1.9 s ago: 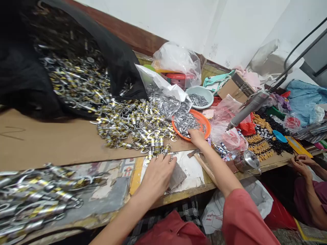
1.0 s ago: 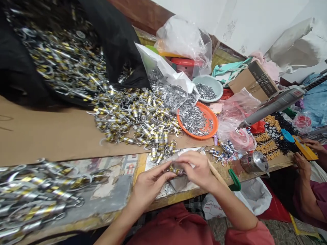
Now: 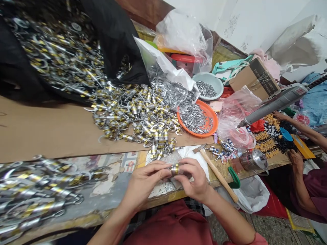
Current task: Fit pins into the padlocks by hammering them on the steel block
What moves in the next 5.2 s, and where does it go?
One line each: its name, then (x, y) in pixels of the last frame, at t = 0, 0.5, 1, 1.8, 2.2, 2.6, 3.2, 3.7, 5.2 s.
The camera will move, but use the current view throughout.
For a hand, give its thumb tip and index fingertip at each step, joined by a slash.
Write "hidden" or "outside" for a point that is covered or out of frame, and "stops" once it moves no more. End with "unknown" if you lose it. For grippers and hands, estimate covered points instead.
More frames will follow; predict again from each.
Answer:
wooden-handled hammer: (217, 173) (217, 173) (217, 173) (217, 173) (217, 173) (217, 173) (217, 173) (217, 173) (209, 193)
silver and brass hook lock: (175, 169) (175, 170) (175, 181) (173, 180) (171, 185) stops
left hand: (171, 169)/(172, 168) (168, 172)/(173, 174) (168, 175)/(174, 180) (170, 176)/(167, 156) (169, 179)/(168, 157) (168, 180)/(166, 158) (168, 180)/(165, 156) (168, 180)/(167, 157) (168, 181)/(164, 155)
right hand: (179, 175)/(175, 168) (184, 176)/(172, 176) (179, 183)/(174, 181) (207, 128)/(202, 127) (202, 127)/(200, 121) (201, 129)/(197, 123) (200, 123)/(198, 125) (178, 177)/(169, 178) (205, 193)/(192, 182)

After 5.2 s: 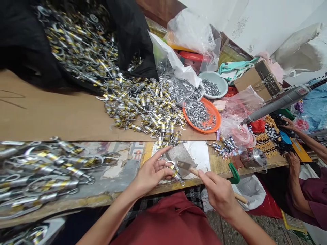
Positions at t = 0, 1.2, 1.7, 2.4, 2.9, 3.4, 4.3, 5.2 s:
wooden-handled hammer: (213, 182) (216, 160) stops
silver and brass hook lock: (175, 172) (179, 186) (178, 163) (178, 165) (179, 168) (176, 167) (176, 174) (176, 173)
left hand: (174, 169)/(170, 147) (175, 181)/(174, 165) (175, 165)/(178, 161) (176, 165)/(179, 162) (176, 164)/(176, 168) (177, 168)/(172, 152) (175, 171)/(171, 150) (175, 172)/(172, 150)
right hand: (208, 183)/(197, 171) (195, 163)/(190, 162) (182, 162)/(178, 162) (182, 165)/(179, 164) (187, 177)/(177, 175) (181, 169)/(178, 170) (211, 122)/(207, 119) (183, 171)/(175, 173)

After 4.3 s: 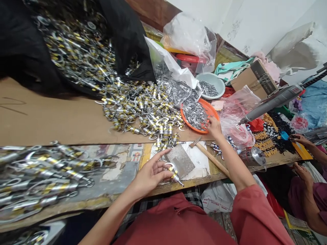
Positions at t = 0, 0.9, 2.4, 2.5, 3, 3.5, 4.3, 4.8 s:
wooden-handled hammer: (214, 159) (214, 159) (212, 183) (210, 188) (213, 164) stops
silver and brass hook lock: (174, 175) (174, 174) (174, 175) (174, 175) (174, 171) (176, 169) (175, 167) (177, 170)
left hand: (173, 173)/(170, 152) (173, 173)/(171, 152) (174, 172)/(171, 151) (174, 173)/(171, 151) (173, 169)/(172, 169) (171, 167)/(174, 170) (172, 171)/(178, 162) (174, 170)/(175, 174)
right hand: (209, 123)/(205, 120) (181, 172)/(173, 174) (209, 183)/(200, 171) (207, 185)/(195, 173) (205, 161)/(204, 154) (199, 123)/(201, 121) (178, 169)/(175, 173) (185, 180)/(177, 177)

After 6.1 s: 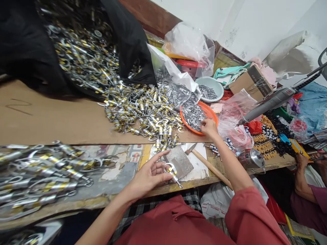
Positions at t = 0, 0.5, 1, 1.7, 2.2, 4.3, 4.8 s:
wooden-handled hammer: (211, 167) (211, 167) (211, 167) (215, 182) (210, 184) (212, 168) (212, 168)
small bunch of hook locks: (43, 177) (43, 177) (43, 177) (43, 177) (43, 177) outside outside
left hand: (173, 174)/(169, 152) (173, 174)/(171, 152) (173, 174)/(170, 153) (173, 175)/(170, 152) (174, 175)/(171, 152) outside outside
right hand: (197, 124)/(199, 122) (182, 166)/(175, 169) (177, 177)/(170, 173) (205, 177)/(199, 164) (199, 179)/(190, 167) outside outside

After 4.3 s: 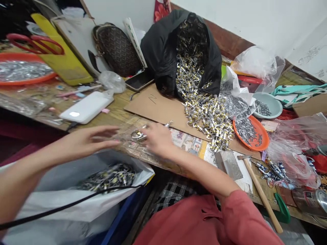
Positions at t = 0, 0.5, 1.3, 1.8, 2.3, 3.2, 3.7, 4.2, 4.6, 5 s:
small bunch of hook locks: (137, 136) (106, 156) hidden hidden hidden hidden hidden hidden hidden hidden
large heap of hook locks: (209, 119) (209, 119) (211, 121) (208, 126) (216, 127) (214, 124) stops
left hand: (124, 141)/(122, 130) (109, 159)/(109, 151) (195, 112)/(185, 106) (199, 106)/(191, 102) (211, 116)/(204, 106) (225, 138)/(224, 128) (225, 143)/(225, 138) (238, 161)/(247, 161) (229, 165)/(233, 147) (224, 154)/(228, 146)
right hand: (144, 143)/(136, 134) (113, 166)/(114, 153) (221, 105)/(225, 98) (208, 102)/(210, 100) (249, 116)/(245, 114) (245, 130)/(242, 131) (252, 132)/(249, 132) (254, 134)/(251, 133) (249, 146)/(244, 145) (234, 162)/(229, 159)

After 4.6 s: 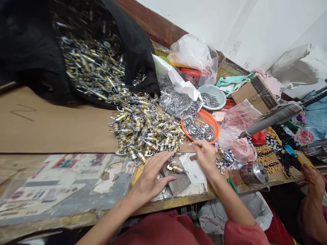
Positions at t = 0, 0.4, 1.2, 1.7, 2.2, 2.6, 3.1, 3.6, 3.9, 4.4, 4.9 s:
silver and brass hook lock: (175, 169) (174, 161) (177, 174) (179, 175) (171, 179) (172, 182) (174, 182) (172, 178) (168, 170) (165, 180) (168, 183)
left hand: (174, 175)/(174, 153) (168, 164)/(174, 151) (165, 168)/(178, 166) (176, 180)/(181, 170) (162, 180)/(169, 175) (166, 184)/(169, 177) (167, 181)/(176, 173) (169, 179)/(175, 174) (166, 172)/(170, 165) (161, 182)/(159, 158) (162, 189)/(170, 174)
right hand: (195, 145)/(191, 145) (180, 169)/(174, 168) (183, 178)/(182, 179) (189, 170)/(186, 169) (168, 185)/(168, 173) (171, 189)/(167, 177) (177, 187)/(173, 175) (175, 183)/(169, 175) (171, 173)/(165, 169) (170, 184)/(163, 176) (175, 188)/(168, 174)

